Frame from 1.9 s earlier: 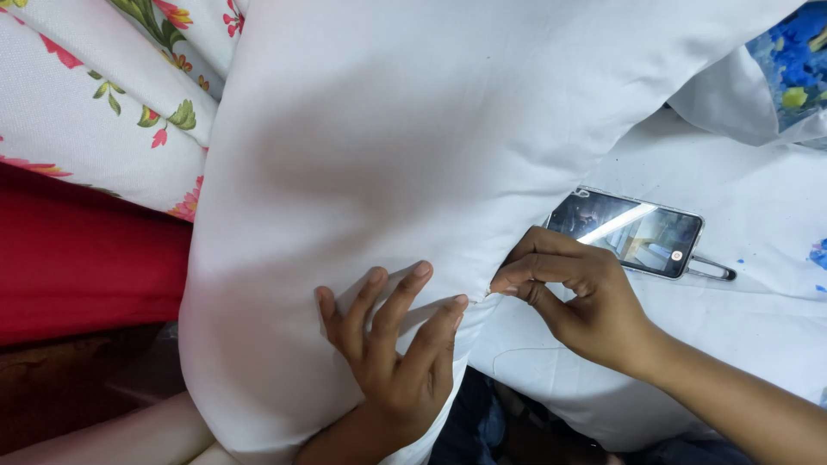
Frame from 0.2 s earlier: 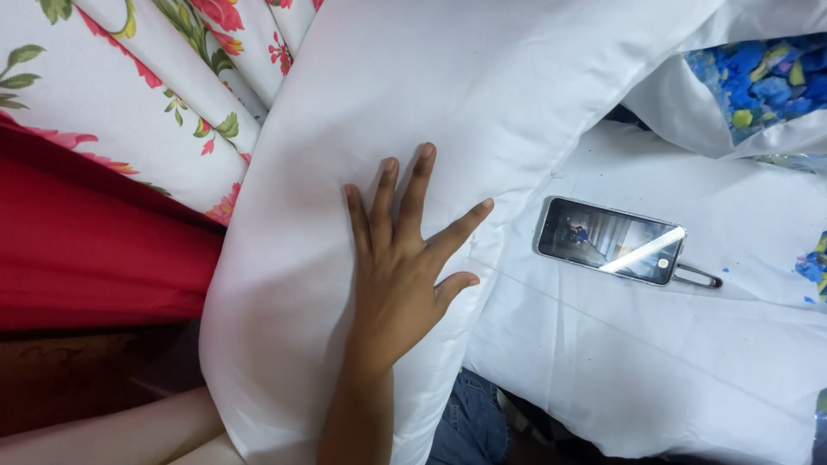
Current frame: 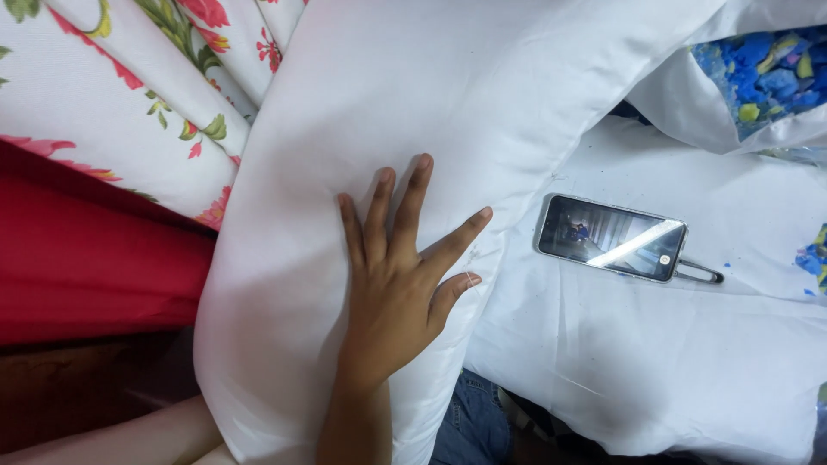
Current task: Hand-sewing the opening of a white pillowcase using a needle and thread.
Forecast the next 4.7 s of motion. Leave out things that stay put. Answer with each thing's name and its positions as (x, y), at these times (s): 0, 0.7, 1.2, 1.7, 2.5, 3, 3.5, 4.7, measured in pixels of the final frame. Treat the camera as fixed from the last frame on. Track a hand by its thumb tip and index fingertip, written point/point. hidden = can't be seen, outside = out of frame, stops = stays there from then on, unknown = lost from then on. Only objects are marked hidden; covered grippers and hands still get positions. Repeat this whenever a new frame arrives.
left hand: (484, 275)/(488, 211) (479, 273)/(493, 238) (477, 264)/(493, 236) (476, 264)/(494, 234) (475, 263)/(491, 237) (474, 265)/(493, 239) (473, 266)/(492, 237) (458, 273)/(458, 287)

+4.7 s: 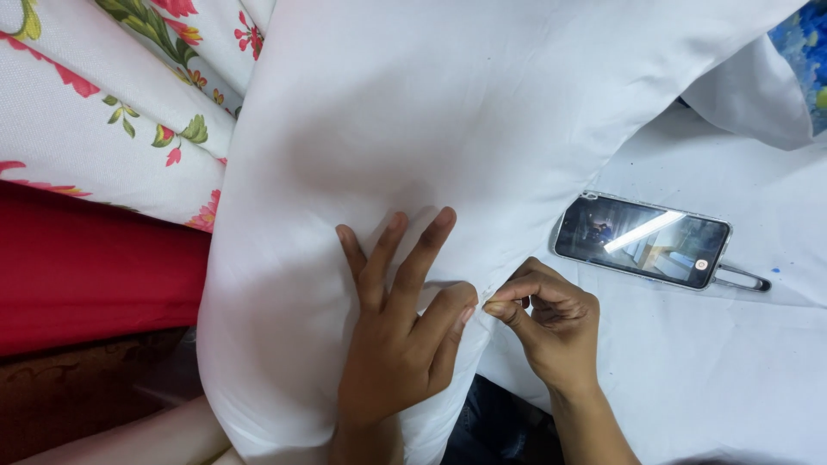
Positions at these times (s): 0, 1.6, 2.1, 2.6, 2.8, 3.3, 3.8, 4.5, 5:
sewing needle with white thread: (482, 306) hidden (506, 316) (496, 303) (495, 303) (492, 302) (491, 303) (491, 306) (489, 310)
left hand: (462, 302)/(463, 313) (465, 375)/(472, 377) (479, 317)/(504, 278) (478, 301)/(504, 265) (478, 300)/(503, 264) (472, 299)/(503, 263) (465, 299)/(503, 263) stops

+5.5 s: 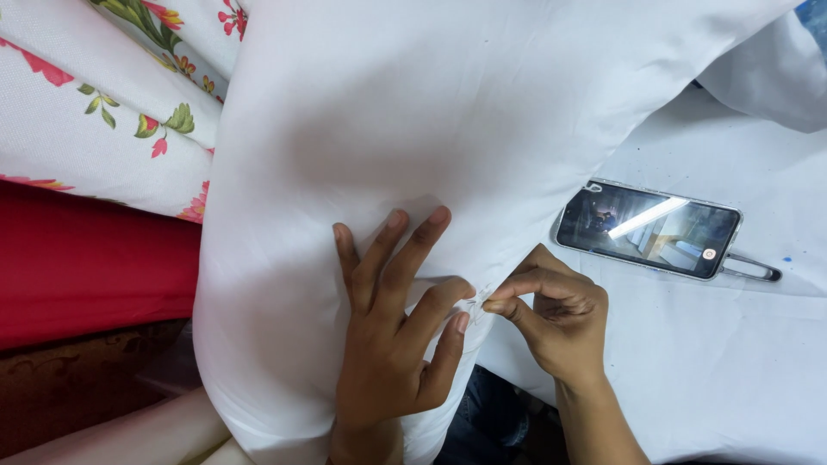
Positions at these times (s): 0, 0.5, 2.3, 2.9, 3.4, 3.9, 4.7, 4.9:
left hand: (455, 310)/(472, 300) (458, 332)/(459, 334) (505, 299)/(521, 257) (492, 292)/(515, 273) (471, 342)/(495, 358) (466, 294)/(489, 254) stops
right hand: (484, 296)/(492, 297) (477, 320)/(482, 292) unknown

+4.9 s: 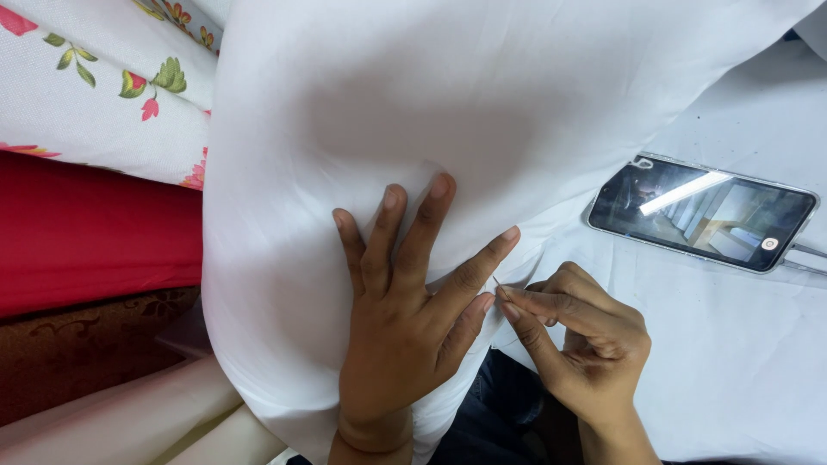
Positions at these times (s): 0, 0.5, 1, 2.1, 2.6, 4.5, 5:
left hand: (488, 285)/(513, 236) (486, 283)/(514, 237) (486, 286)/(517, 242) (483, 291)/(512, 244) (481, 291)/(511, 244) (464, 403)/(487, 405) (521, 338)/(542, 343)
right hand: (503, 303)/(505, 288) (504, 299)/(504, 286) (515, 292)/(511, 281) (519, 284)/(514, 283) (520, 280)/(516, 280) unknown

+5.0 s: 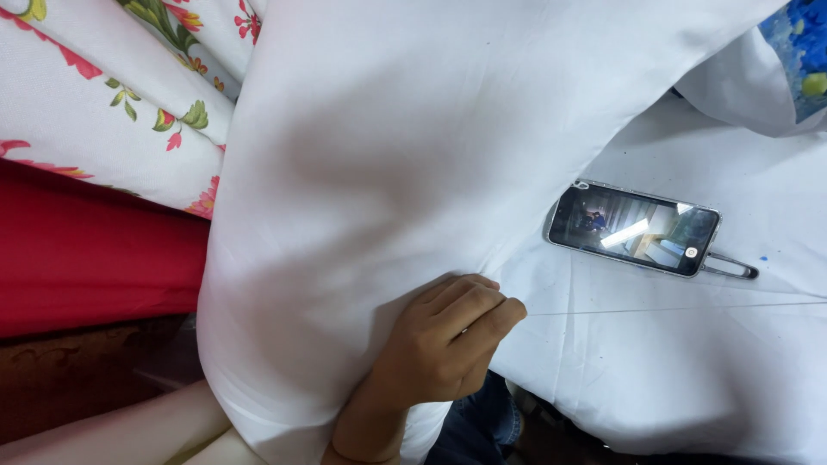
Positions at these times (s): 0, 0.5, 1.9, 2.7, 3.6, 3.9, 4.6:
sewing needle with white thread: hidden hidden (476, 265) (500, 264) (508, 274) (508, 273) (492, 284)
left hand: (496, 307)/(513, 314) (494, 285)/(495, 231) (445, 281)/(462, 220) (449, 274)/(454, 287) (475, 280)/(490, 241) (483, 279)/(495, 226) (466, 281)/(496, 228)

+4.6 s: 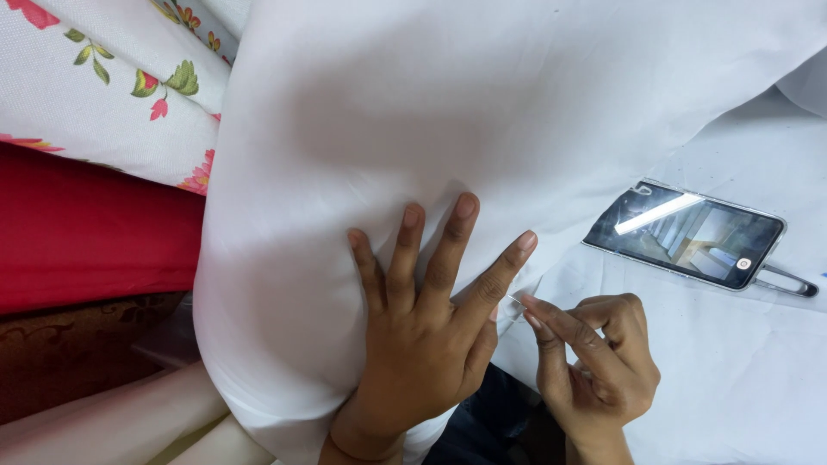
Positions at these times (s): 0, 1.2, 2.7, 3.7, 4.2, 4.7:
left hand: (489, 299)/(530, 240) (483, 301)/(525, 242) (501, 374)/(509, 312) (432, 385)/(446, 401) (443, 408)/(446, 410) (470, 356)/(444, 374)
right hand: (532, 303)/(536, 299) (522, 299)/(523, 294) (622, 362)/(615, 362) outside (556, 308)/(531, 313) (555, 292)/(540, 297)

